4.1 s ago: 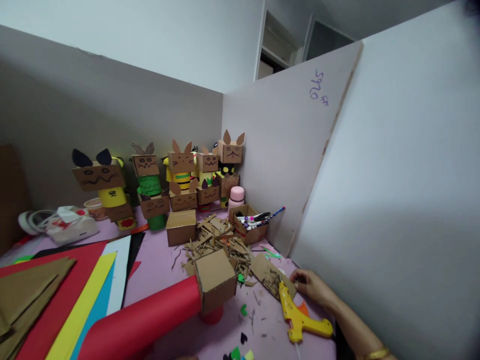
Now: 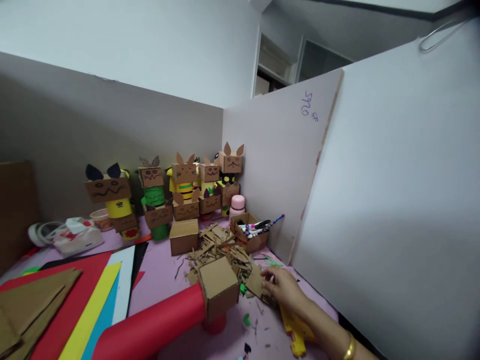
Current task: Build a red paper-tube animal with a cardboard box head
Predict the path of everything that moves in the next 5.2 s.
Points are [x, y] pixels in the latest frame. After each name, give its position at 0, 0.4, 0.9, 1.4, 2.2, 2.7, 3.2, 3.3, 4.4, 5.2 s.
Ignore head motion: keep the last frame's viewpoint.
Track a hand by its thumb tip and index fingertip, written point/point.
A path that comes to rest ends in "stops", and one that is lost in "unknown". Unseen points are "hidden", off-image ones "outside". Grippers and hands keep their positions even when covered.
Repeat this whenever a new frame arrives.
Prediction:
bunch of small colored paper cutouts: [246, 351] [246, 351] [246, 351] [246, 351] [246, 351] [246, 351] outside outside outside outside
flat cardboard scrap: [255, 281] [254, 278] [265, 266] [275, 272] stops
right hand: [264, 287]/[259, 279] [251, 296]/[252, 263] [269, 272]/[268, 248] outside/[245, 352] [257, 284]/[250, 281] [249, 341]/[244, 348] outside outside outside outside

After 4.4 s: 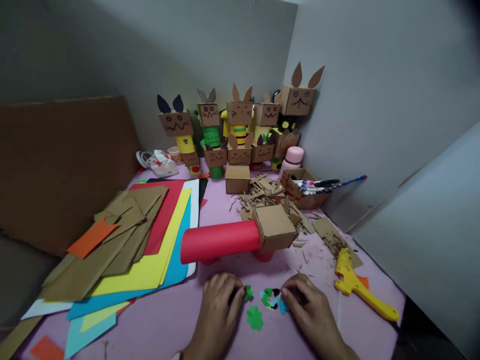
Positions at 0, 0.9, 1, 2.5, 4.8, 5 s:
green paper flower: [255, 318] [256, 312] [256, 312] [244, 313] stops
left hand: [242, 289]/[243, 296] [252, 303]/[249, 321] [253, 301]/[250, 325] [241, 287]/[238, 289] [235, 299]/[234, 307] [232, 295]/[231, 304]
right hand: [284, 290]/[283, 297] [256, 304]/[262, 323] [258, 302]/[260, 322] [257, 312]/[255, 313] [298, 263]/[300, 240] [292, 249]/[302, 204]

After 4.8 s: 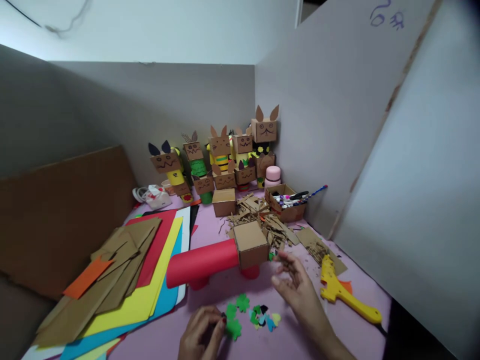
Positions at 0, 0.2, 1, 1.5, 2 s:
red paper-tube animal with cardboard box head: [221, 257] [221, 257] [218, 229] [204, 239] [208, 237]
black paper flower: [223, 320] [221, 323] [216, 334] [215, 335] [216, 330]
left hand: [222, 321]/[222, 331] [218, 317]/[219, 328] [209, 317]/[210, 335] [209, 318]/[213, 334] [204, 289]/[196, 271]
right hand: [272, 275]/[278, 254] [263, 262]/[276, 219] [227, 244]/[258, 223] [200, 261]/[238, 231] [259, 252]/[277, 235]

